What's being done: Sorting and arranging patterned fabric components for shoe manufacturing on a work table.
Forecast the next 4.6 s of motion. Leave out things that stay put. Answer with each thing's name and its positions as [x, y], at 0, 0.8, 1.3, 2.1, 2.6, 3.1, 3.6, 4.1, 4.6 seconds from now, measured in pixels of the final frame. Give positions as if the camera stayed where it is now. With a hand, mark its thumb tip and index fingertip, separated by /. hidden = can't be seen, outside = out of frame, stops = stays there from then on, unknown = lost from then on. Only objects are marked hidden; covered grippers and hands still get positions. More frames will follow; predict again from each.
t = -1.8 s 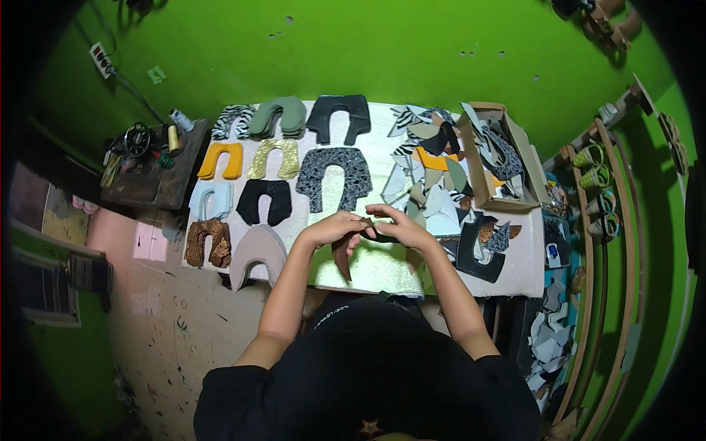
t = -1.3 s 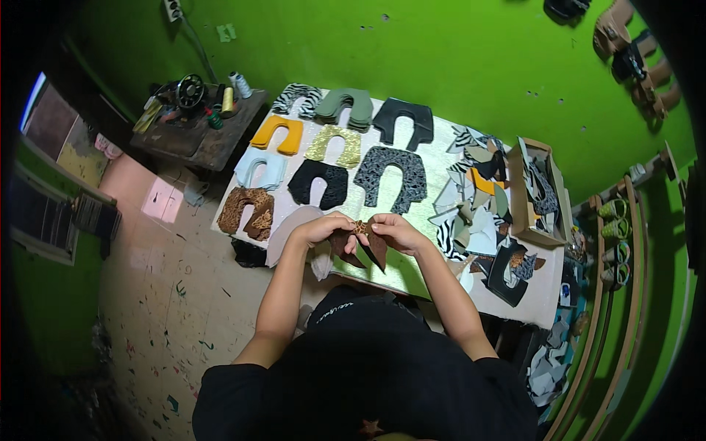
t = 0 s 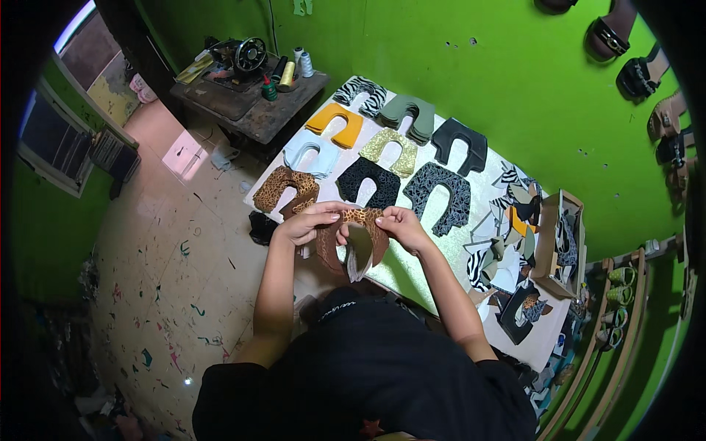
leopard-print U-shaped piece: [355, 218] [301, 184] [294, 183] [287, 186] [279, 187] [293, 186] stops
left hand: [337, 218]/[353, 215] [279, 186]/[282, 181] [275, 182]/[272, 174] [298, 202]/[296, 191] [313, 201]/[302, 177] [350, 190]/[350, 178] [466, 268]/[471, 262] [491, 298]/[508, 288] [501, 260]/[511, 250]
right hand: [376, 221]/[378, 222] [318, 182]/[326, 186] [310, 188]/[321, 187] [308, 208]/[322, 196] [322, 199]/[327, 188] [405, 223]/[408, 217] [483, 271]/[486, 268] [496, 307]/[517, 303] [524, 315]/[525, 313]

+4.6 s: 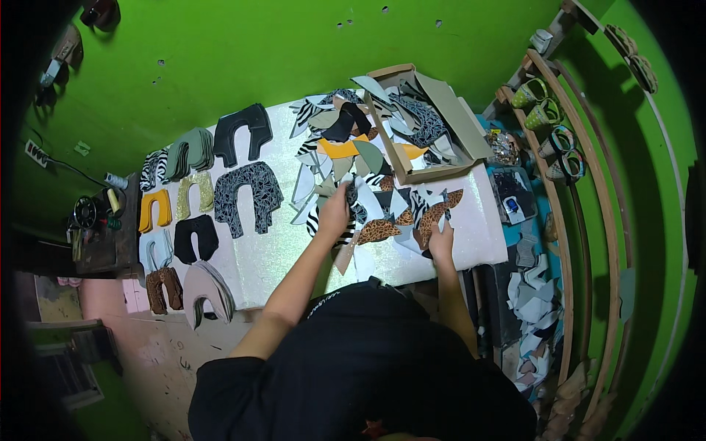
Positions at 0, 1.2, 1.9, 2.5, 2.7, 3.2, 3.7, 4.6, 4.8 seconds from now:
leopard-print U-shaped piece: [378, 183] [407, 198] [399, 205] [389, 192] [386, 195] [389, 191] [385, 225] [367, 213] [367, 211]
black leather U-shaped piece: [417, 235] [450, 232] [449, 218] [440, 227] [433, 205] [438, 214] [434, 221] stops
gray patterned fabric scrap: [425, 203] [425, 203] [425, 203] [447, 208] [441, 187] stops
left hand: [345, 200]/[347, 182] [397, 202]/[396, 194] [400, 213]/[394, 193] [422, 223]/[430, 199] [381, 201]/[377, 189] [388, 188]/[382, 183] [384, 222]/[387, 220] [352, 222]/[352, 218] [352, 217]/[353, 215]
right hand: [432, 222]/[435, 217] [448, 235]/[458, 235] [431, 225]/[455, 233] [458, 229]/[456, 229] [453, 227]/[474, 232] [422, 214]/[437, 201] [401, 202]/[395, 199] [387, 220]/[389, 211] [386, 219]/[390, 210]

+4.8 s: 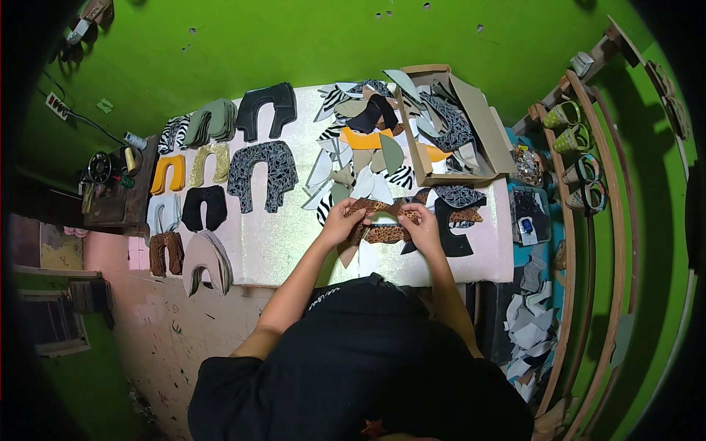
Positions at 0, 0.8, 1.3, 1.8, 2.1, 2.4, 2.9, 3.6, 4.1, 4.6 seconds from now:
leopard-print U-shaped piece: [381, 206] [440, 206] [457, 220] [460, 221] [460, 221] [461, 221] [456, 221] [459, 223] [437, 220] [372, 223]
zebra-print U-shaped piece: [322, 206] [322, 206] [322, 206] [322, 206] [322, 206] [322, 206] [322, 206] [367, 200] [300, 228] [290, 234]
pale blue half-moon scrap: hidden hidden hidden [375, 173] [388, 168] [417, 194] [404, 199] stops
left hand: [365, 210]/[366, 208] [376, 213]/[375, 198] [388, 213]/[372, 181] [384, 188]/[375, 177] [382, 157]/[372, 149] [400, 181]/[387, 166] [393, 239]/[397, 220] [369, 176]/[374, 166] [282, 217]/[279, 214] [331, 206]/[316, 188]
right hand: [399, 217]/[404, 209] [456, 218]/[458, 213] [473, 230]/[475, 225] [467, 235]/[468, 232] [469, 235]/[470, 232] [470, 235]/[472, 231] [462, 226]/[463, 222] [466, 232]/[468, 227] [437, 221]/[439, 216] [403, 228]/[405, 221]

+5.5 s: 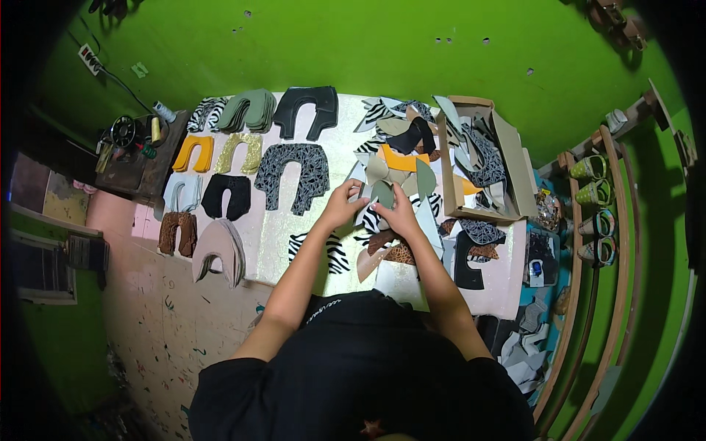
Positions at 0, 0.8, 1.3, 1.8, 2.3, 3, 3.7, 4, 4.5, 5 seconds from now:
leopard-print U-shaped piece: [384, 239] [384, 239] [391, 233] [402, 194] [376, 186] stops
black leather U-shaped piece: [464, 266] [464, 266] [464, 266] [464, 266] [464, 266] [473, 279] [483, 248] [517, 254] [515, 271] [510, 273]
light blue U-shaped piece: hidden hidden hidden hidden [438, 255] [438, 255] [438, 255] [438, 255] [446, 264] [469, 245]
leopard-print half-moon scrap: [399, 255] [399, 255] [399, 255] [399, 255] [395, 254] [426, 275] stops
green and zebra-print scraps: [381, 198] [479, 160] stops
folded olive fabric scrap: [359, 191] [366, 205] [382, 200] [400, 178] stops
left hand: [368, 202]/[364, 192] [366, 214]/[361, 198] [391, 210]/[382, 193] [386, 204]/[383, 200] [370, 238]/[371, 217] [392, 243]/[388, 227] [425, 244]/[426, 208] [434, 270]/[446, 250] [446, 254]/[443, 230] [455, 236]/[457, 225]
right hand: [374, 206]/[384, 183] [478, 172]/[496, 166] [400, 240]/[405, 225] [434, 213]/[437, 202] [388, 276]/[394, 237] [439, 254]/[450, 245] [472, 261]/[474, 252] [514, 283]/[504, 262] [481, 277]/[497, 275] [457, 261]/[476, 238]

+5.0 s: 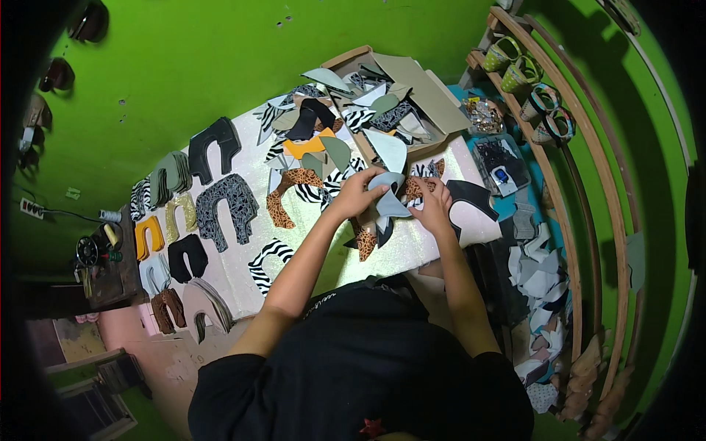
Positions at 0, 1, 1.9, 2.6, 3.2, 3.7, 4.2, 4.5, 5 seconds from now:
light blue U-shaped piece: [388, 193] [298, 235] stops
leopard-print half-moon scrap: [365, 243] [365, 243] [365, 243] [365, 243] [365, 243] [365, 243] [361, 249] [362, 252] [357, 222]
bunch of mixed fabric scraps: hidden [371, 197] [375, 198] [368, 200] [354, 125] [384, 110] stops
small leopard-print scrap: hidden hidden hidden hidden hidden [395, 180] [397, 180] [395, 186] [367, 219]
left hand: [387, 189]/[385, 178] [284, 238]/[278, 233] [351, 214]/[337, 198] [352, 205]/[351, 201] [339, 130]/[336, 123] [348, 121]/[332, 117] [357, 251]/[366, 224] [358, 254]/[360, 240] [362, 226]/[357, 219]
right hand: [411, 210]/[417, 180] [446, 167]/[447, 166] [413, 179]/[435, 166] [385, 205]/[391, 194] [378, 135]/[390, 123] [384, 145]/[388, 135] [404, 185]/[408, 168] [394, 195]/[400, 193] [368, 225]/[365, 212]

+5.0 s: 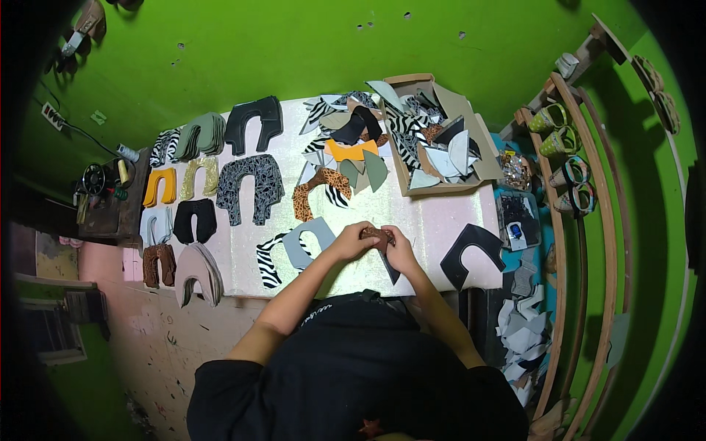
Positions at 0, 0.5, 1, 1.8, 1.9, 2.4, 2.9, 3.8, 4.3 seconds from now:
leopard-print U-shaped piece: [320, 180] [318, 178] [342, 204] [319, 212] stops
black fabric U-shaped piece: [357, 125] [357, 125] [357, 125] [352, 123] [351, 128] [356, 147] [352, 214] [323, 229] [345, 254]
orange U-shaped piece: [349, 151] [349, 151] [349, 151] [349, 151] [349, 151] [349, 151] [348, 151] [296, 148] [315, 237]
leopard-print half-moon scrap: [375, 237] [420, 147] [428, 147] stops
small leopard-print scrap: [383, 237] [433, 141] [433, 134] hidden hidden hidden hidden hidden hidden
green half-moon scrap: hidden hidden hidden hidden hidden [353, 181] [361, 207] [356, 210] [359, 215]
left hand: [378, 243]/[375, 234] [337, 186]/[330, 168] [334, 216]/[333, 207] [337, 142]/[330, 127] [338, 136]/[330, 118] [336, 149]/[338, 141] [336, 136]/[322, 117] [289, 162]/[293, 159] [332, 244]/[326, 231]
right hand: [383, 243]/[384, 230] [425, 153]/[445, 130] [389, 269]/[395, 249] [370, 134]/[370, 117] [360, 134]/[354, 114] [362, 163]/[364, 156] [367, 227]/[366, 221] [338, 251]/[330, 236] [367, 213]/[379, 196]

